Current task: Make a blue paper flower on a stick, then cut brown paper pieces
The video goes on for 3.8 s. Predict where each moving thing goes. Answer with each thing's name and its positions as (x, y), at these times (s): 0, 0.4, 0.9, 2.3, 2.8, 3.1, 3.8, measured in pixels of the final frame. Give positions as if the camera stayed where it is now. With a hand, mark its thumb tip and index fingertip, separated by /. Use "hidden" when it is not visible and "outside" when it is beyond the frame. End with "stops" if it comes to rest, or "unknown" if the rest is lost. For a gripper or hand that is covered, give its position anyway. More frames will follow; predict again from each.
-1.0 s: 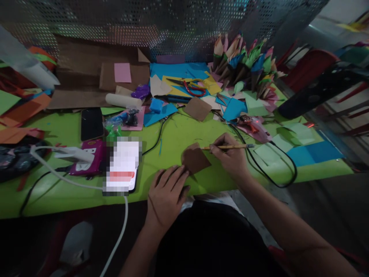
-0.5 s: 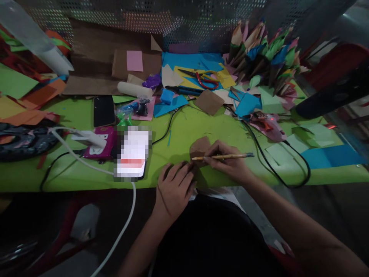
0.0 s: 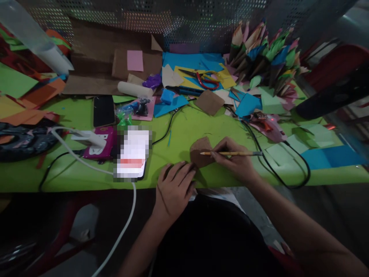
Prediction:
yellow-brown pen with gray end: (231, 153) (242, 149) (242, 149) (250, 157) (242, 167) (229, 171) (251, 162)
right hand: (211, 152)/(216, 156) (223, 146)/(227, 151) (224, 145)/(228, 149) (228, 153)/(233, 157) (219, 164)/(223, 167) (207, 169)/(211, 173) (229, 158)/(233, 161)

